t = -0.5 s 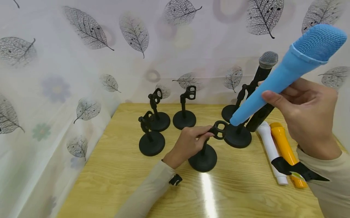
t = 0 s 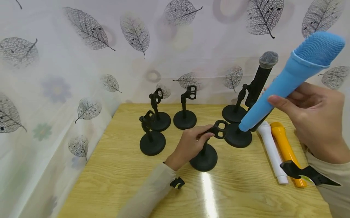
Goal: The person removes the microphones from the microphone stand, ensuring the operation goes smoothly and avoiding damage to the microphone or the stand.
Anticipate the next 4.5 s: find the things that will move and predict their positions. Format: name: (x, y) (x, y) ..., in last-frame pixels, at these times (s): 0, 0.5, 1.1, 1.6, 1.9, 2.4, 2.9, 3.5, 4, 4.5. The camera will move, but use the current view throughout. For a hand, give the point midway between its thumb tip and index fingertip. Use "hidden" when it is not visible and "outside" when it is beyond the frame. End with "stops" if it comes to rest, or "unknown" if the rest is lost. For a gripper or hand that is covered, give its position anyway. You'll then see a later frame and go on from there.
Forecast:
blue toy microphone: (288, 82) (299, 85) (309, 95) (311, 102) (310, 105) (307, 117) (303, 134) (298, 142) (297, 146) (296, 149)
black desktop microphone stand: (204, 154) (205, 154) (204, 153) (196, 148) (192, 146) (188, 142) (185, 140) (182, 137) stops
left hand: (214, 130) (211, 140) (208, 145) (199, 140) (195, 138) (189, 135) (185, 132) (182, 129) stops
right hand: (275, 88) (291, 90) (311, 93) (314, 99) (314, 102) (315, 113) (310, 125) (304, 137) (301, 141) (299, 143)

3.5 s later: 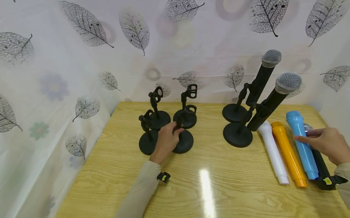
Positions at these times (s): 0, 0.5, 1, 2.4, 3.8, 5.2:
blue toy microphone: (302, 144) (300, 148) (299, 150) (319, 153) stops
black microphone with silver mesh head: (272, 102) (272, 102) (272, 102) (272, 102) (275, 101) (264, 111)
black desktop microphone stand: (239, 131) (239, 131) (239, 131) (239, 131) (241, 133) (231, 142)
left hand: (183, 128) (182, 127) (182, 127) (204, 144) (251, 114) (239, 125)
right hand: (305, 137) (303, 141) (300, 143) (293, 130) (272, 123) (261, 118)

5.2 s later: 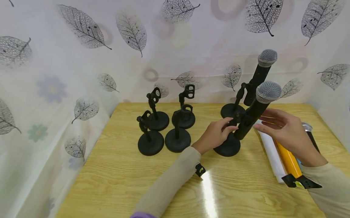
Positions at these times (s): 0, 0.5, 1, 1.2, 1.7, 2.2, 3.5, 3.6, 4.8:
black microphone with silver mesh head: (255, 111) (245, 115) (239, 120) (236, 121) (232, 123) (232, 124) (235, 122) (235, 122) (241, 117)
black desktop microphone stand: (228, 141) (222, 147) (216, 151) (214, 152) (212, 155) stops
left hand: (237, 124) (229, 130) (223, 136) (221, 138) (218, 140) (219, 134) stops
right hand: (258, 118) (250, 118) (239, 119) (235, 121) (229, 125) (230, 126) (233, 126) (234, 125) (240, 119)

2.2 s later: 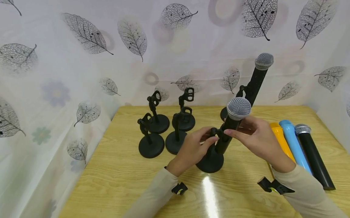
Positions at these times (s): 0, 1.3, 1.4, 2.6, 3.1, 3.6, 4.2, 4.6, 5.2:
black microphone with silver mesh head: (230, 125) (233, 124) (233, 124) (239, 118) (242, 115) (246, 113) (250, 111) (254, 109) (259, 107)
right hand: (228, 127) (231, 127) (232, 126) (238, 120) (242, 118) (244, 115) (247, 113) (251, 111) (255, 111)

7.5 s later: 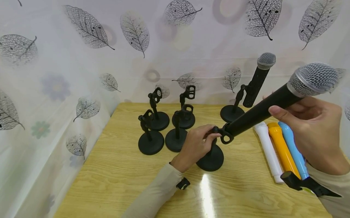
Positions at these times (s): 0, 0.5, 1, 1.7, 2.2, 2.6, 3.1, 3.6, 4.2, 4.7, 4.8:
black microphone with silver mesh head: (279, 100) (282, 98) (283, 98) (283, 97) (281, 95) (309, 98) (293, 108) (268, 125) (259, 138) (256, 145) (256, 146)
black desktop microphone stand: (211, 154) (210, 155) (210, 155) (211, 155) (210, 154) (211, 154) (211, 154) (212, 153) (213, 139) (212, 132) (212, 130)
left hand: (220, 134) (220, 134) (220, 135) (220, 134) (220, 134) (221, 134) (218, 139) (215, 148) (214, 138) (214, 131) (213, 130)
right hand: (274, 102) (277, 101) (278, 100) (278, 100) (277, 98) (317, 87) (291, 101) (269, 116) (257, 126) (253, 133) (253, 134)

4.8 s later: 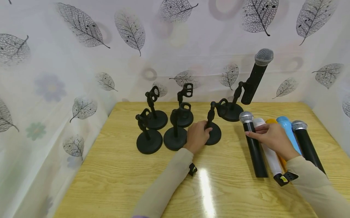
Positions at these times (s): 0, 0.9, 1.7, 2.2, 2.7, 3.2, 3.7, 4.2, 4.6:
black microphone with silver mesh head: (253, 144) (256, 148) (259, 146) (262, 145) (262, 144) (250, 144) (250, 144) (239, 150) (244, 152)
black desktop microphone stand: (211, 128) (211, 118) (209, 113) (208, 112) stops
left hand: (212, 128) (211, 117) (209, 112) (209, 110) (211, 118) (230, 107) (237, 94) (241, 89) (240, 89)
right hand: (251, 132) (252, 137) (255, 136) (258, 135) (259, 133) (258, 129) (245, 136) (234, 137) (231, 141)

